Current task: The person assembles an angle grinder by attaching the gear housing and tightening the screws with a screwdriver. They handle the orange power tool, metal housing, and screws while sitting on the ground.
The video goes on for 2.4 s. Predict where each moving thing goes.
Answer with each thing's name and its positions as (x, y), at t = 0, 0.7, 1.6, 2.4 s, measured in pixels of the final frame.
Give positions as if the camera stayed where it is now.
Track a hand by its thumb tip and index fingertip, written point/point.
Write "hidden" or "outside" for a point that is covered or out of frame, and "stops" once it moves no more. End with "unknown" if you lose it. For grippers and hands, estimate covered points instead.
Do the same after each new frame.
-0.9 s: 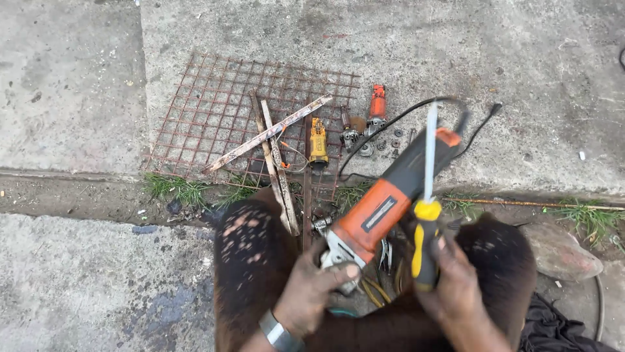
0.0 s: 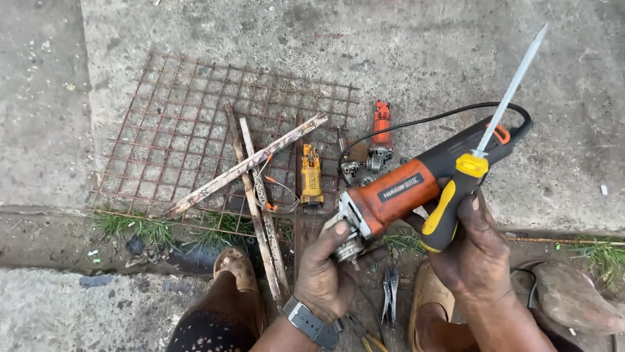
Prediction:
orange and black angle grinder: (422, 180) (328, 121) (326, 127) (324, 128)
yellow and black screwdriver: (473, 164) (405, 261) stops
left hand: (345, 229)/(352, 210) (272, 196)/(281, 187) (273, 199)/(282, 185) (279, 203)/(268, 178)
right hand: (469, 204)/(451, 178) (426, 295)/(418, 266) (423, 279)/(434, 255) (426, 278)/(437, 257)

